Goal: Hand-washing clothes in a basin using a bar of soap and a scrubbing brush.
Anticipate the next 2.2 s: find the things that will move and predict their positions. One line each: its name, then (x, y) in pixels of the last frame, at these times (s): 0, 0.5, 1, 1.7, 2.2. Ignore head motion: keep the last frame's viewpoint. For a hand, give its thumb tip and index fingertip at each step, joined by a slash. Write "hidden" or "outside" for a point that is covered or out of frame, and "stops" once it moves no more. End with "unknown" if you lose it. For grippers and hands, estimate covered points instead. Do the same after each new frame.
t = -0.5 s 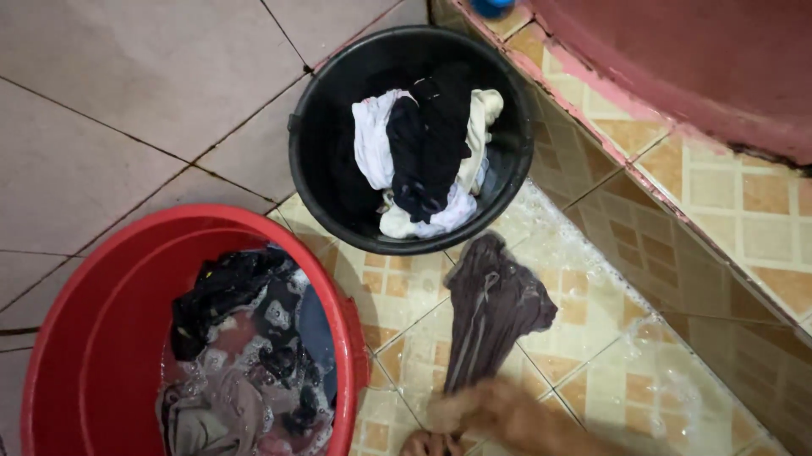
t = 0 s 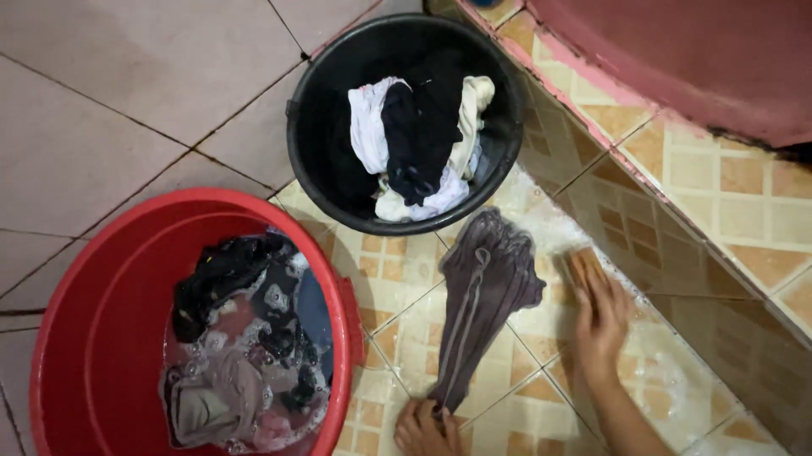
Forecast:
dark purple-gray garment: (482, 298) (493, 280) (530, 275) (478, 299) (483, 298)
wooden scrubbing brush: (587, 272) (593, 318) (595, 320) (462, 335) (465, 349)
left hand: (443, 409)/(428, 401) (478, 332)/(474, 332) (494, 348)/(449, 317) (460, 389)/(458, 387) (460, 392)/(453, 386)
right hand: (581, 297)/(587, 275) (587, 343)/(591, 323) (587, 344)/(591, 323) (479, 355)/(462, 334) (473, 375)/(459, 361)

